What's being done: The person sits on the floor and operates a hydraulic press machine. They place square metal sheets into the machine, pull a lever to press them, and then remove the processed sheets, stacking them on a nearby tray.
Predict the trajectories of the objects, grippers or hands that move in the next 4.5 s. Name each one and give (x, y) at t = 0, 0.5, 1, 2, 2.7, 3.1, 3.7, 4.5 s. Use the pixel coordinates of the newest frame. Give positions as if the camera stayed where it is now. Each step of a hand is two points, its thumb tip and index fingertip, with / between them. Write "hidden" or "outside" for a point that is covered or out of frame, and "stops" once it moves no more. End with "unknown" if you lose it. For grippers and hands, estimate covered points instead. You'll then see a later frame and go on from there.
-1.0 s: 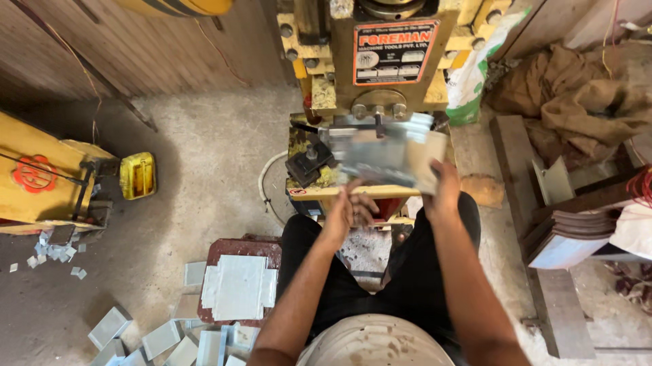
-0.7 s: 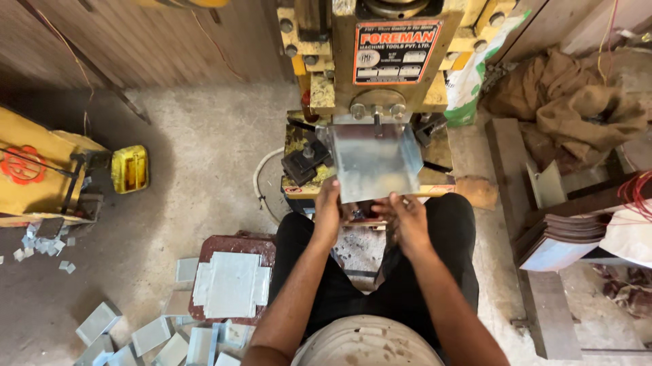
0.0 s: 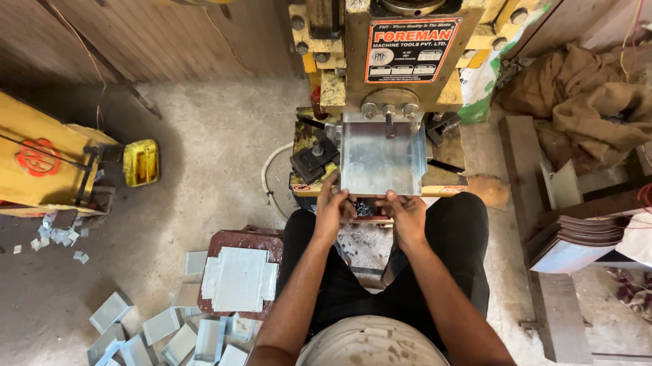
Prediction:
folded metal sheet tray: (381, 159) (386, 142) (391, 176) (385, 144) (392, 147) (368, 216) (173, 336) (167, 335)
left hand: (346, 192)/(340, 172) (389, 207)/(389, 204) (390, 198)/(394, 212) (357, 172)/(343, 149) (357, 177)/(341, 156) (324, 221)/(329, 226) (218, 328)/(224, 323) (264, 285)/(257, 268)
right hand: (389, 193)/(386, 192) (398, 195)/(403, 184) (461, 183)/(426, 178) (406, 173)/(429, 149) (428, 163)/(430, 153) (403, 214)/(412, 205) (327, 254)/(321, 250) (354, 241)/(349, 239)

